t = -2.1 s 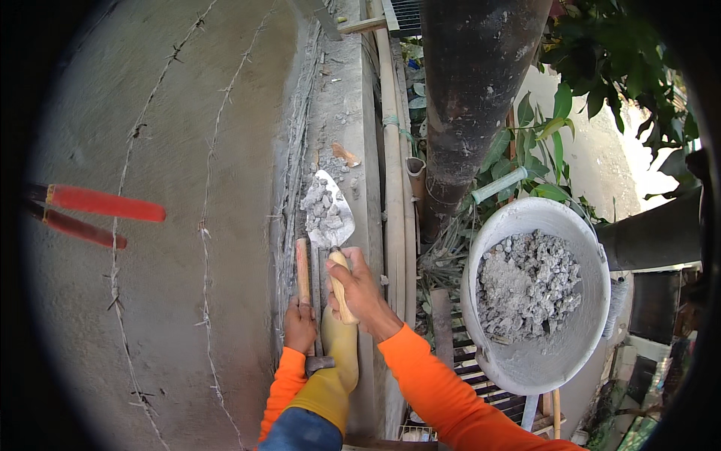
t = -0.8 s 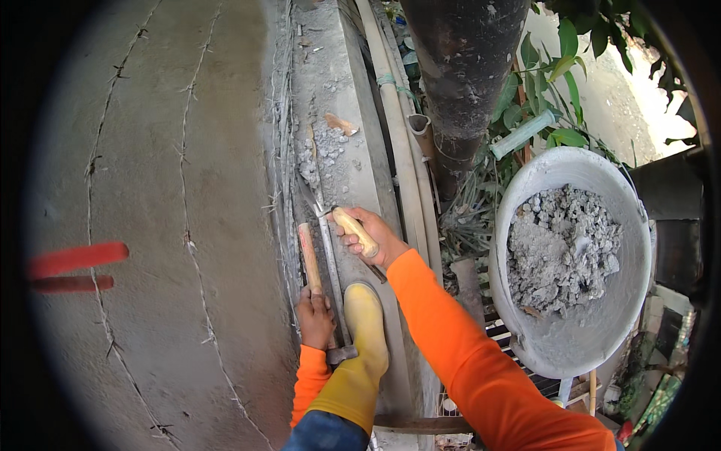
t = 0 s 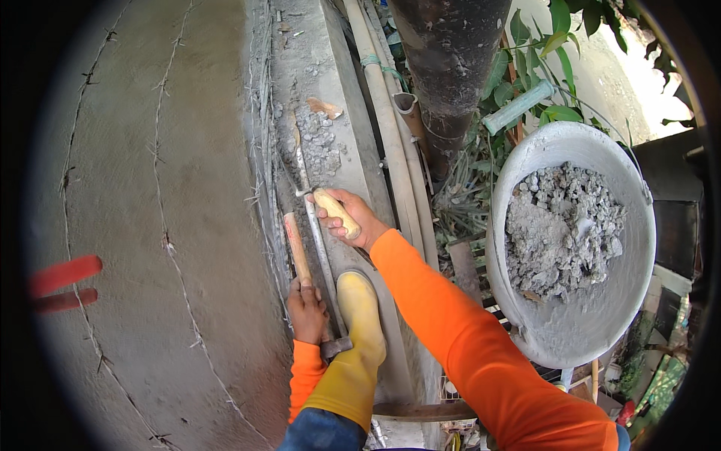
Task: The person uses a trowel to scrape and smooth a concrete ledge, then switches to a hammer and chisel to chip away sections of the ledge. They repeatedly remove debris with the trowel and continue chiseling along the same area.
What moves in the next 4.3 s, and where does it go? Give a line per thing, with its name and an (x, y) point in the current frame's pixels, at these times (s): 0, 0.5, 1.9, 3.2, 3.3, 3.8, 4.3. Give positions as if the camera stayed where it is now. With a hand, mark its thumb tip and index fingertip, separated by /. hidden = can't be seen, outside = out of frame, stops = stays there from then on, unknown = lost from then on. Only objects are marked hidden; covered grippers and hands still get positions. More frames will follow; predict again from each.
steel trowel with pale wooden handle: (310, 192) (313, 184) (320, 225) (326, 216) (322, 210) (329, 221) (333, 220)
right hand: (332, 188)/(312, 196) (332, 184)/(311, 192) (334, 222)/(326, 232) (337, 230)/(348, 232) (326, 228)/(337, 230) (336, 223)/(330, 230) (343, 212)/(339, 228)

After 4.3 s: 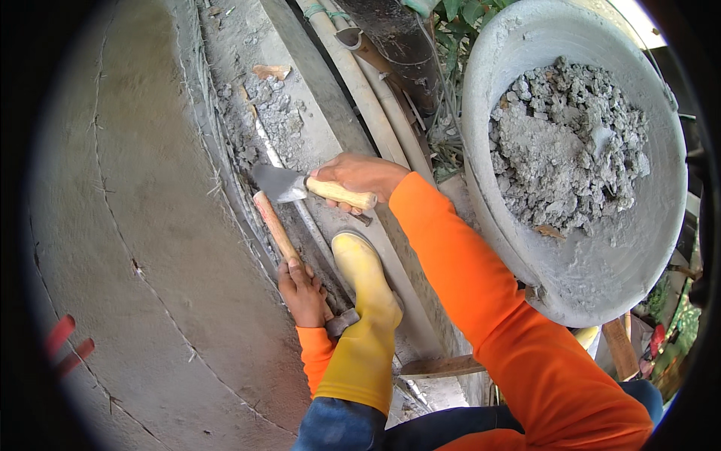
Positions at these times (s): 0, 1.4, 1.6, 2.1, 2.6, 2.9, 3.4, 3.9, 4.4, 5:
steel trowel with pale wooden handle: (306, 185) (279, 154) (279, 164) (301, 180) (310, 199) (303, 186) (328, 206) (359, 195) (337, 169) (344, 149)
right hand: (313, 174)/(316, 192) (293, 149)/(285, 169) (291, 154)/(284, 175) (314, 172)/(304, 192) (322, 183)/(317, 207) (319, 175)/(312, 197) (342, 234)/(348, 213) (373, 208)/(381, 199) (335, 201)/(351, 183) (349, 172)/(359, 155)

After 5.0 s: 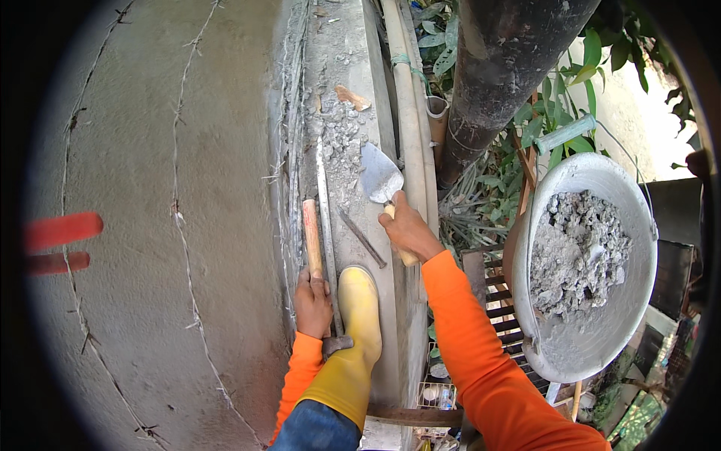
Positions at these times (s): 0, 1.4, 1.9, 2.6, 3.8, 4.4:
steel trowel with pale wooden handle: (386, 195) (347, 183) (351, 171) (415, 258) (323, 188) (332, 195)
scoop of grey concrete rubble: (341, 140) (341, 140) (345, 134) (421, 158) hidden hidden
right hand: (384, 216)/(395, 205) (335, 195)/(353, 183) (339, 184)/(354, 172) (398, 323)/(414, 292) (335, 184)/(326, 198) (344, 196)/(331, 209)

